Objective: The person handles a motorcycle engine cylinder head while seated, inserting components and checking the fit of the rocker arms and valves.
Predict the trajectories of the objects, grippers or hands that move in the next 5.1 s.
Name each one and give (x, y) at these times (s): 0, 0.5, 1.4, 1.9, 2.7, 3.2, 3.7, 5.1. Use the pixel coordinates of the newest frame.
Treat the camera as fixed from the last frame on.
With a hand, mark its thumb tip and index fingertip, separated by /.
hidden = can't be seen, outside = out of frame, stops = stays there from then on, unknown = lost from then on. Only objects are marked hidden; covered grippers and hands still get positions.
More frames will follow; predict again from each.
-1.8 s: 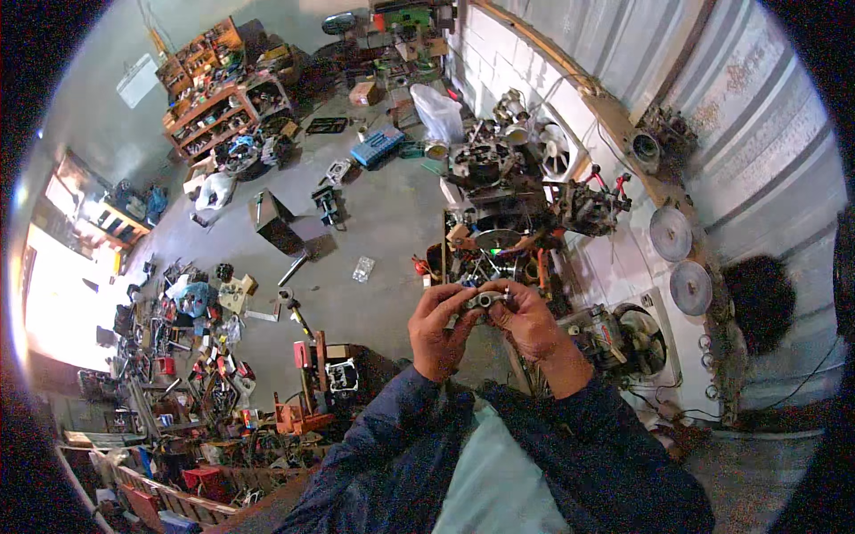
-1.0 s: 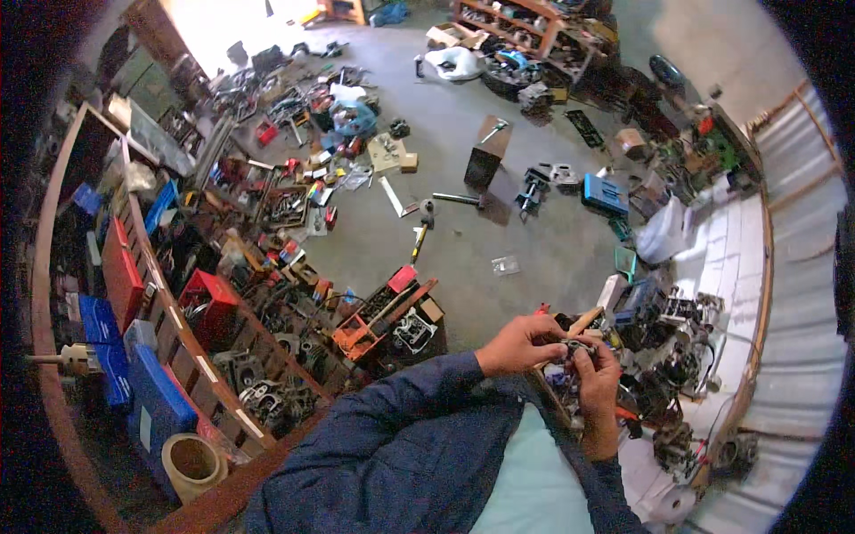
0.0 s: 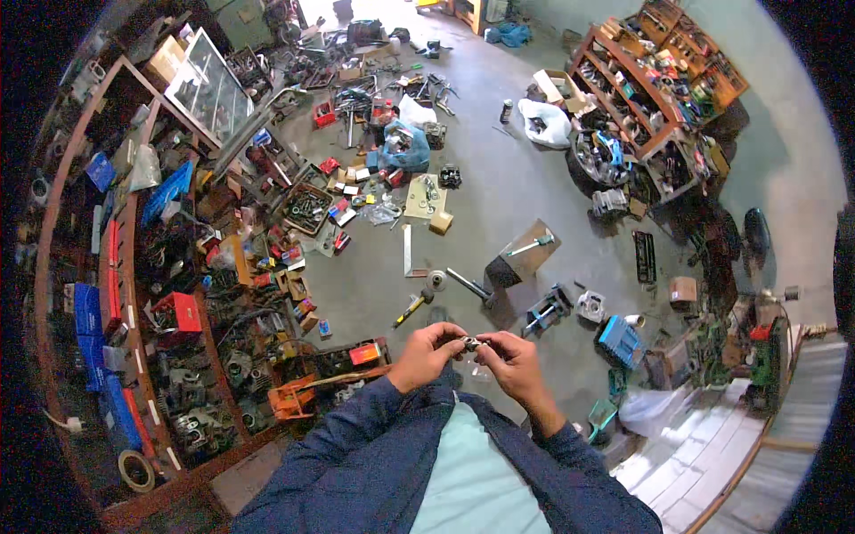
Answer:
gray metal cylinder head: (450, 178) (450, 178) (450, 178) (450, 178) (450, 178) (447, 178) (446, 180) (496, 115)
small steel rocker arm: (472, 344) (514, 208) (505, 89) hidden hidden hidden hidden hidden
long silver bolt with nut: hidden hidden hidden hidden (444, 159) (444, 161) (443, 161) (502, 96)
left hand: (463, 341)/(465, 330) (509, 212)/(510, 205) (511, 87)/(506, 88) (504, 145)/(492, 155) (487, 185)/(494, 185) (446, 185)/(445, 186) (432, 200)/(435, 204) (484, 132)/(491, 137)
right hand: (479, 348)/(479, 336) (521, 206)/(522, 211) (517, 80)/(516, 79) (543, 105)/(546, 105) (482, 160)/(483, 161) (451, 171)/(451, 173) (447, 180)/(447, 178) (499, 113)/(500, 113)

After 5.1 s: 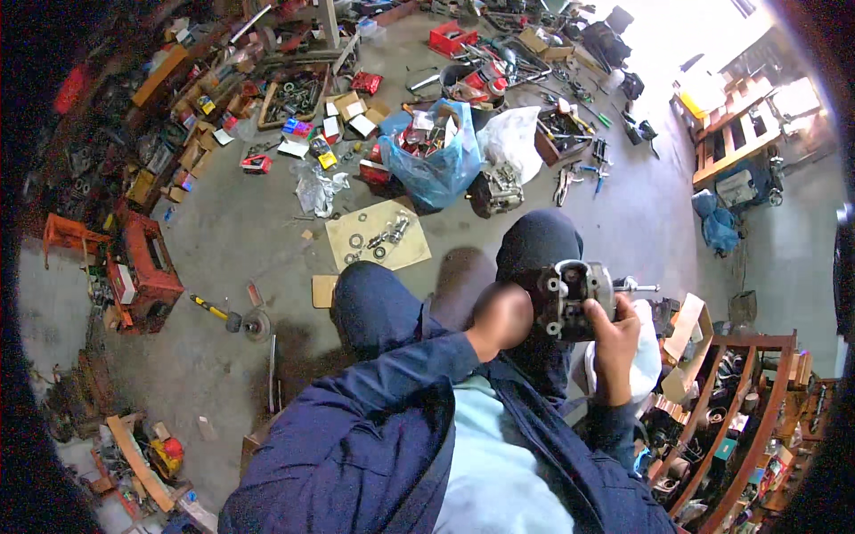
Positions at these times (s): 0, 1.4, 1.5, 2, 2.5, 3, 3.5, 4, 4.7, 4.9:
gray metal cylinder head: (576, 299) (565, 285) (564, 276) (569, 258) (570, 244) (569, 235) (580, 228) (578, 232) stops
small steel rocker arm: hidden hidden hidden hidden hidden (529, 219) (565, 224) (562, 231) stops
long silver bolt with nut: (639, 287) (613, 279) (610, 272) (591, 248) (584, 240) (607, 227) (623, 221) (623, 232) stops
left hand: (524, 287)/(520, 308) (549, 278)/(548, 264) (553, 266)/(552, 256) (552, 244)/(548, 238) (551, 236)/(552, 227) (551, 223)/(541, 199) (562, 205)/(572, 202) (560, 232)/(566, 212) (548, 239)/(556, 216) (550, 238)/(557, 213)
right hand: (589, 299)/(591, 301) (566, 295)/(565, 291) (571, 286)/(564, 282) (582, 257)/(581, 247) (581, 248)/(577, 244) (603, 230)/(608, 205) (563, 241)/(578, 229) (562, 250)/(574, 247) (558, 252)/(567, 251) (556, 253)/(565, 252)

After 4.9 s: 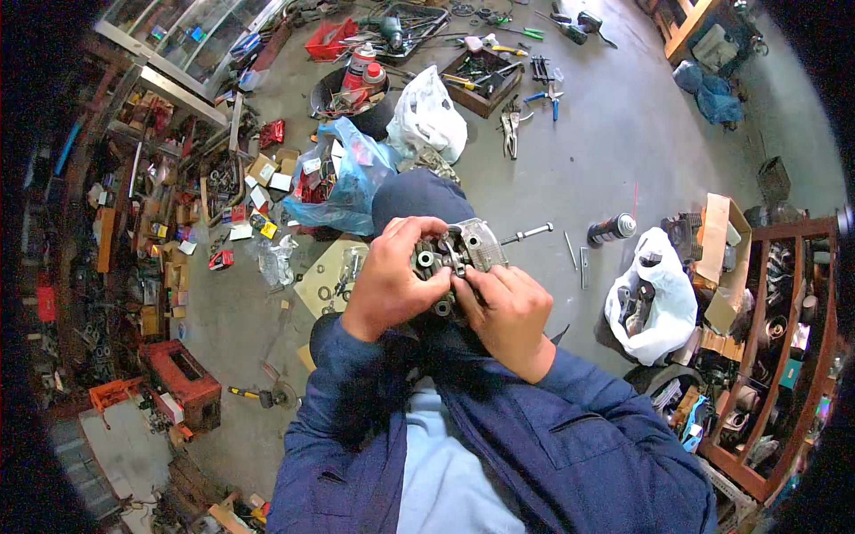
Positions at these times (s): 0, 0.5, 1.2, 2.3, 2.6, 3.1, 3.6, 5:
long silver bolt with nut: (530, 232) (529, 236) (498, 247) (493, 242) (493, 242) (495, 244) (501, 245) (525, 246)
left hand: (441, 268)/(441, 230) (445, 275)/(447, 231) (439, 282)/(444, 241) (433, 282)/(442, 242) (439, 282)/(444, 243) (440, 282)/(444, 247) (443, 278)/(445, 242) (448, 274)/(450, 240)
right hand: (458, 281)/(471, 275) (516, 260)/(516, 242) (506, 262)/(503, 246) (499, 260)/(500, 250) (499, 262)/(503, 255) (500, 262)/(502, 253) (504, 262)/(503, 252) (573, 177)/(531, 157)

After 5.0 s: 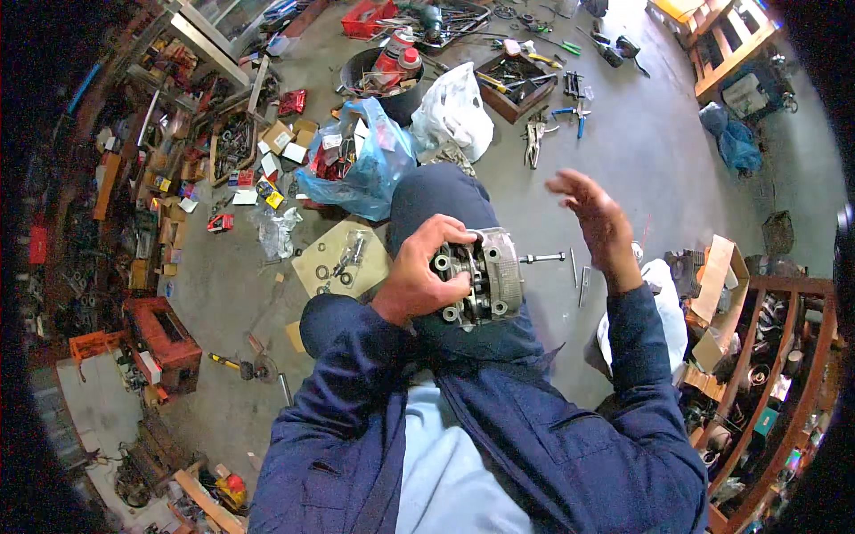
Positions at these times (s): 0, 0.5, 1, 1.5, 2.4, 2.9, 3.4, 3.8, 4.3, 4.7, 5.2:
long silver bolt with nut: (542, 258) (528, 252) (536, 256) (532, 248) (531, 247) (536, 247) (535, 247) (530, 244) (527, 243) (536, 244) (539, 240)
flat steel bar: (584, 287) (584, 287) (584, 287) (569, 278) (585, 248) (555, 254) (607, 250) (551, 256) (576, 241) (541, 275) (536, 280)
left hand: (462, 274)/(470, 241) (443, 270)/(454, 238) (454, 273)/(457, 224) (456, 274)/(455, 219) (445, 258)/(448, 222) (448, 253)/(455, 223) (432, 233)/(458, 236) (422, 235)/(448, 236) (427, 234)/(450, 232) (444, 234)/(457, 233) (463, 227)/(456, 224)
right hand: (600, 199)/(560, 171) (528, 247)/(526, 239) (574, 292)/(576, 294) (573, 279)/(568, 285) (548, 270)/(571, 234) (550, 276)/(571, 236) (576, 263)/(598, 236) (565, 270)/(589, 241) (552, 261)/(562, 237) (536, 289)/(546, 272) (560, 223)/(546, 239)

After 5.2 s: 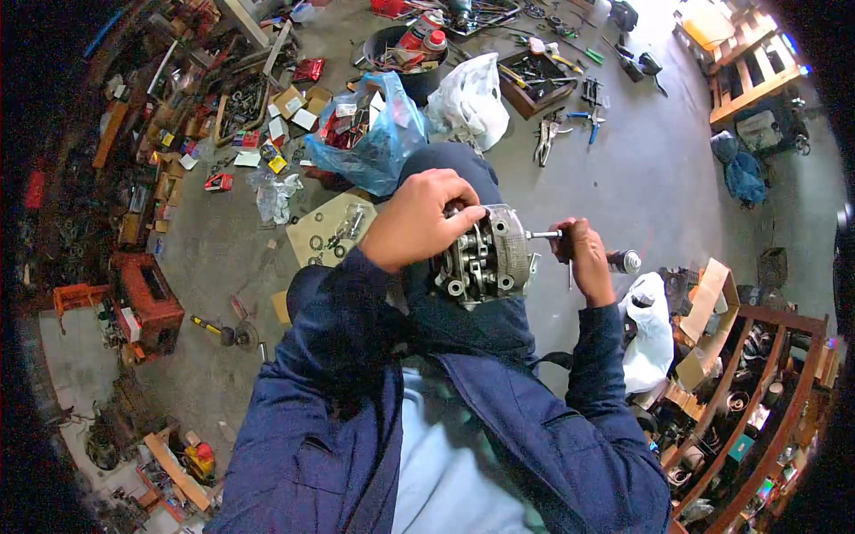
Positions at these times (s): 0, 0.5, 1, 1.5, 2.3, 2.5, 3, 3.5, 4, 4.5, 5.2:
gray metal cylinder head: (485, 255) (487, 256) (482, 253) (480, 254) (481, 254) (481, 252) (475, 250) stops
small steel rocker arm: (477, 238) (479, 239) (474, 237) (473, 237) (474, 237) (472, 235) (463, 234) (458, 232) (460, 233) (458, 233) (468, 231)
long silver bolt with nut: (545, 235) (545, 232) (538, 229) (535, 229) (538, 226) (542, 224) (557, 256) (537, 258) stops
left hand: (477, 209)/(468, 205) (477, 214)/(464, 206) (466, 211)/(470, 205) (471, 201)/(482, 192) (465, 211)/(487, 192) (458, 219)/(464, 194) (464, 303)/(449, 271) (476, 377)/(445, 284) (496, 366)/(450, 278) (490, 366)/(444, 273) (493, 359)/(460, 269)
right hand: (569, 221)/(552, 235) (555, 225)/(552, 226) (556, 222)/(550, 228) (550, 225)/(547, 226) (546, 228)/(545, 227) (561, 225)/(562, 221) (571, 255)/(572, 247) (547, 261)/(548, 250) (550, 260)/(550, 249) (546, 256)/(542, 246) (561, 251)/(552, 258)

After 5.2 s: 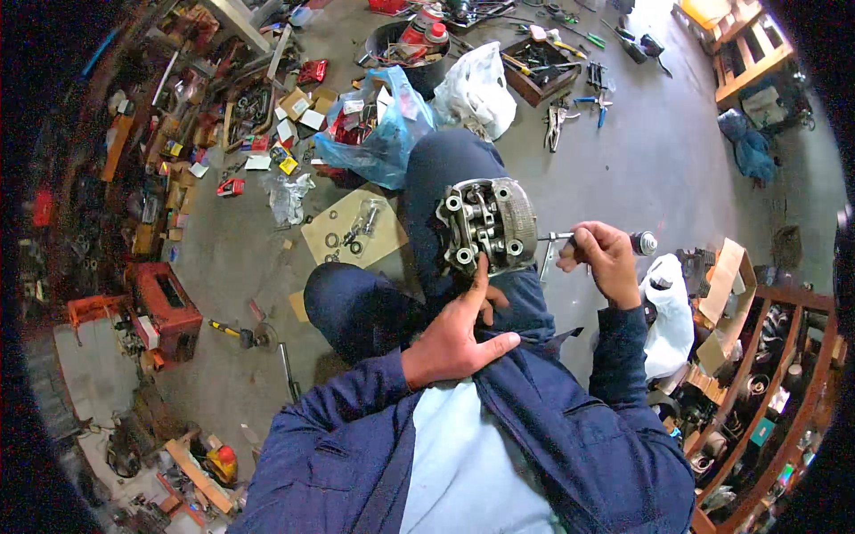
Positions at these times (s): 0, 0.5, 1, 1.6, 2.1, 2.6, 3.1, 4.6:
gray metal cylinder head: (488, 227) (491, 225) (513, 228) (503, 217) (506, 209) (504, 211) stops
small steel rocker arm: (482, 212) (486, 209) (515, 211) (503, 202) stops
long silver bolt with nut: (556, 236) (559, 232) (584, 243) (564, 228) (569, 222) (565, 230) (562, 229) (566, 236)
left hand: (513, 342)/(476, 252) (514, 340)/(483, 250) (539, 328)/(514, 247) (516, 313)/(495, 232) (516, 292)/(500, 225) (511, 289)/(495, 225) (509, 291)/(495, 228) (512, 298)/(500, 231)
right hand: (577, 229)/(568, 238) (571, 223)/(568, 234) (588, 238)/(587, 246) (564, 223)/(568, 236) (580, 219)/(569, 219) (583, 216)/(576, 241) (582, 215)/(580, 243) (583, 227)/(578, 249)

